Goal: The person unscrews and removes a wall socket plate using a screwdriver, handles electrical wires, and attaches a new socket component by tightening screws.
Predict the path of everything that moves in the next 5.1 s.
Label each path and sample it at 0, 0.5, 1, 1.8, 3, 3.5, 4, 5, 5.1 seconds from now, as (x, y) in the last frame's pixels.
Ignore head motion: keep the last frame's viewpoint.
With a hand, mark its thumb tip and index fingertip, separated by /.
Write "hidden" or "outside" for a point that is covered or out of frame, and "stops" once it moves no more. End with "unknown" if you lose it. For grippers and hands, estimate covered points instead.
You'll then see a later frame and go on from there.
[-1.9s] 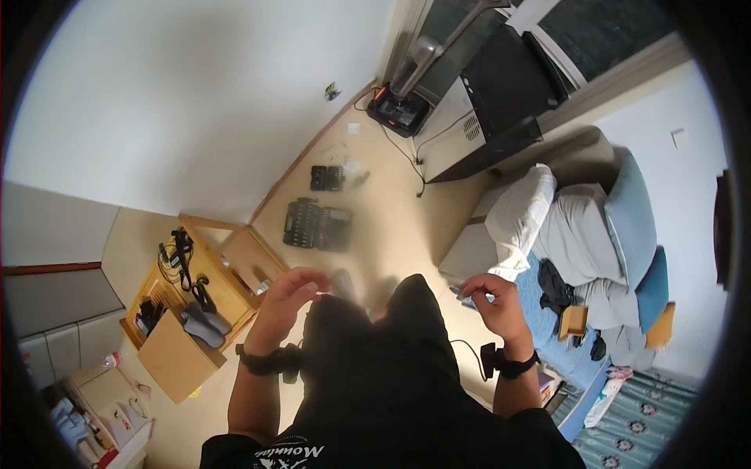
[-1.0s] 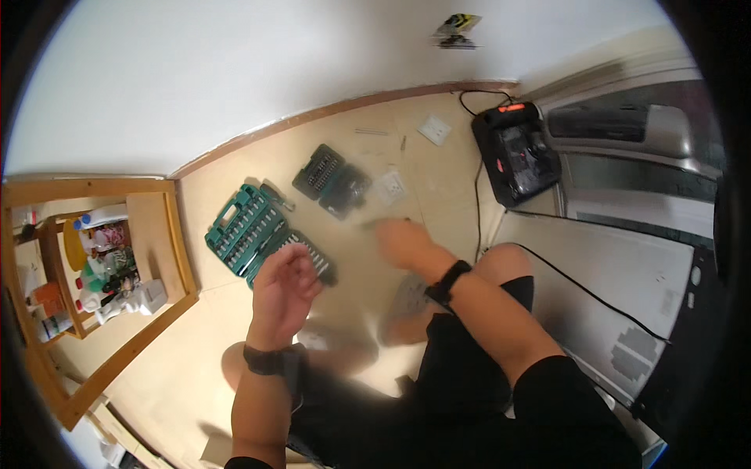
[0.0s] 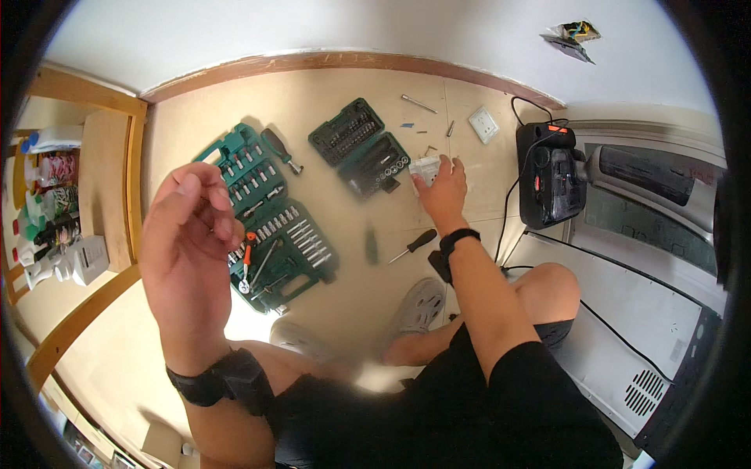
white socket in clear plastic wrap: (425, 171) (424, 198) (424, 209) stops
black-handled screwdriver: (415, 244) (415, 244) (415, 244) (400, 256) (336, 277) stops
long steel extension bar: (263, 263) (263, 263) (263, 263) (263, 263) (257, 279) (263, 284) (259, 290) (262, 281) (262, 281)
left hand: (183, 179)/(216, 171) (123, 177)/(157, 158) (87, 196)/(118, 164) (74, 204)/(104, 168) unknown
right hand: (421, 173)/(444, 157) (420, 199)/(444, 184) (426, 202)/(443, 185) (412, 262)/(416, 252) (286, 266)/(279, 258) (289, 278)/(287, 268) (266, 283)/(276, 268) (285, 267)/(297, 252) (285, 265)/(297, 252)

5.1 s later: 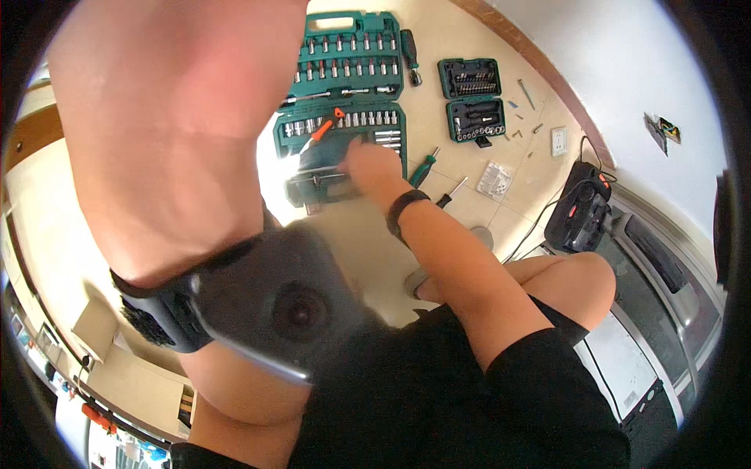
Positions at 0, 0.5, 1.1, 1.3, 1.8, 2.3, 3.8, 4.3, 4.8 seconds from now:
black-handled screwdriver: (449, 195) (449, 195) (449, 195) (449, 195) (449, 195) (443, 205) hidden (340, 142) (340, 142)
orange-handled ratchet wrench: (316, 136) (316, 136) (317, 156) (314, 158) (327, 155) stops
right hand: (344, 165)/(361, 158) (359, 164)/(367, 155) (332, 161)/(330, 158) (330, 161)/(330, 157) (308, 177)/(306, 170) (451, 189)/(463, 195) (313, 183)/(307, 147) (307, 183)/(308, 150) (327, 146)/(327, 123)

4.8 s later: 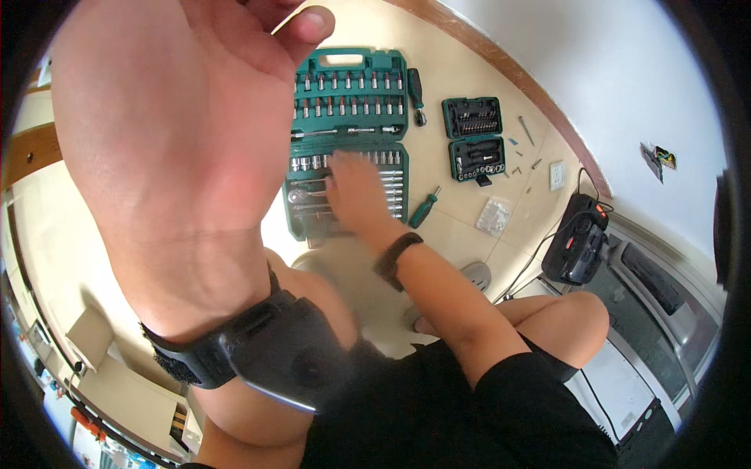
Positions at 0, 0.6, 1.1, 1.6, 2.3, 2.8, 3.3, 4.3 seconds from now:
green and black bit screwdriver: (424, 209) (424, 209) (424, 209) (424, 209) (424, 209) (424, 209) (424, 209) (464, 208)
right hand: (331, 183)/(331, 160) (356, 133)/(350, 129) (357, 139)/(353, 134) (473, 151)/(477, 151) unknown

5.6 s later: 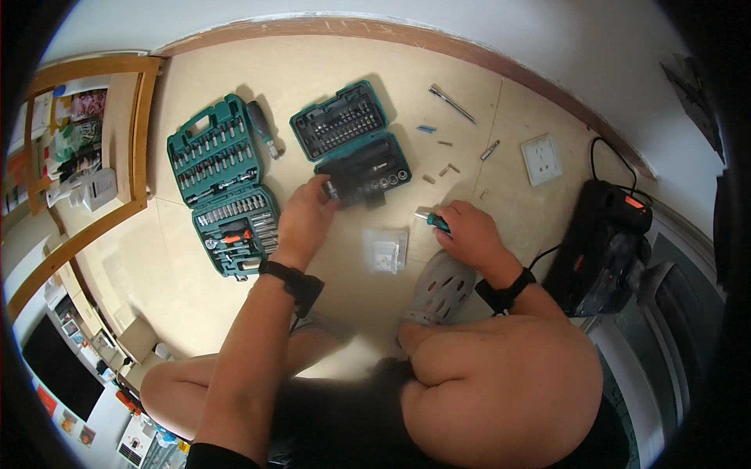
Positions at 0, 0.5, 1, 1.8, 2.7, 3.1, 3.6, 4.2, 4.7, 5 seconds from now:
small screwdriver bit: (454, 168) (454, 168) (454, 168) (454, 168) (450, 174) (455, 175) (517, 167) (500, 189) (484, 207) (485, 208)
left hand: (332, 201)/(325, 176) (333, 202)/(326, 182) (335, 205)/(325, 186) (331, 152)/(321, 120) (242, 172)/(233, 154) (237, 185)/(226, 171) (240, 188)/(230, 173) (251, 189)/(241, 175) (256, 208)/(249, 200) (227, 266)/(222, 264)
right hand: (443, 232)/(444, 223) (440, 229)/(444, 214) (440, 223)/(448, 214) (492, 185)/(495, 179) (454, 176)/(456, 173) (465, 177)/(466, 173) (522, 172)/(522, 167) (495, 199)/(503, 198) (488, 184)/(489, 183) (488, 183)/(488, 183)

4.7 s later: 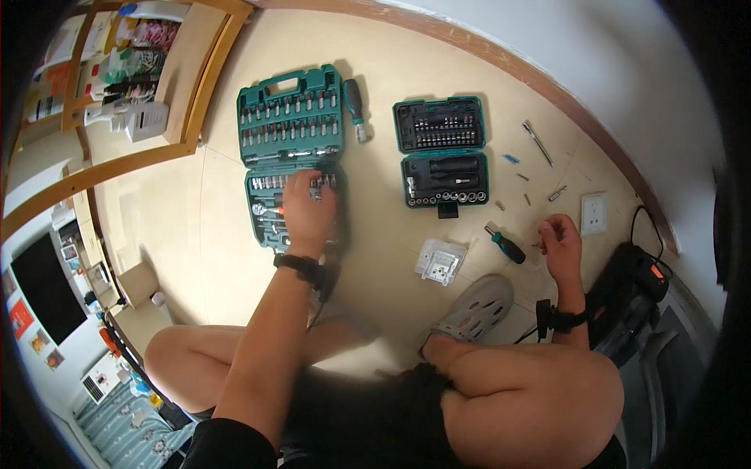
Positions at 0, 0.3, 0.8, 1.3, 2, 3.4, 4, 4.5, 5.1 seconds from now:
long steel extension bar: hidden (285, 218) (284, 208) (282, 218) (279, 217) (326, 217) (529, 239) (541, 248) (537, 280)
small screwdriver bit: (537, 244) (539, 244) hidden hidden hidden (547, 222) (628, 252) (628, 258) (630, 300)
left hand: (324, 185)/(319, 175) (268, 235)/(262, 232) (290, 206)/(284, 203) (264, 234)/(258, 231) (258, 215)/(254, 205) (318, 226)/(327, 232) (517, 259)/(517, 258) (537, 264)/(526, 272) (553, 286)/(577, 278)
right hand: (546, 223)/(546, 222) (547, 223)/(547, 223) (543, 226)/(543, 225) (542, 226)/(539, 223) (540, 230)/(537, 230) (559, 217)/(554, 214) (637, 254)/(631, 242) (639, 252)/(636, 248) (634, 281)/(640, 293)

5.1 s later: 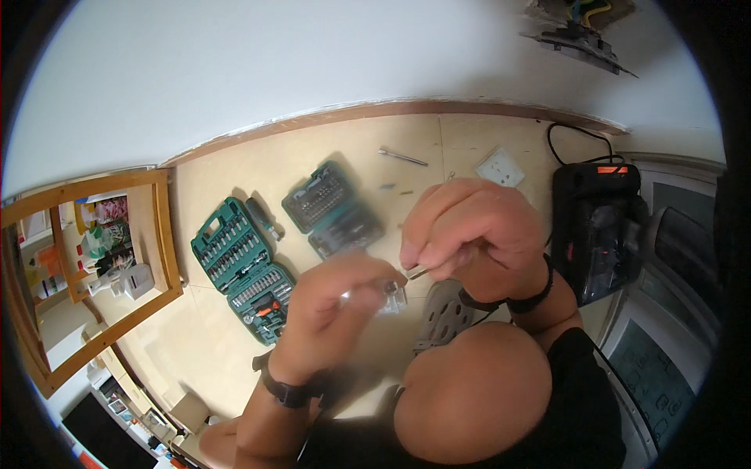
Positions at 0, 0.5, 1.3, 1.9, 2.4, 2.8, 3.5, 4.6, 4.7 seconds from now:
long steel extension bar: (373, 291) (373, 287) (312, 236) (306, 241) (267, 324) (275, 319) hidden hidden hidden
small screwdriver bit: (418, 274) (402, 278) (407, 235) (382, 240) (410, 205) (379, 235) (358, 226) (360, 241) (369, 241)
left hand: (376, 291)/(395, 275) (388, 285)/(396, 264) (258, 214)/(281, 209) (256, 229)/(267, 214) (274, 327)/(274, 322) (272, 319)/(273, 312) (298, 328)/(271, 317) (282, 321)/(262, 329) (285, 317)/(263, 323)
right hand: (418, 254)/(421, 262) (416, 265)/(422, 270) (424, 234)/(427, 222) (394, 248)/(399, 236) (424, 205)/(418, 193) (391, 234)/(383, 224) (365, 224)/(358, 218) (364, 237)/(363, 232) (373, 236)/(372, 230)

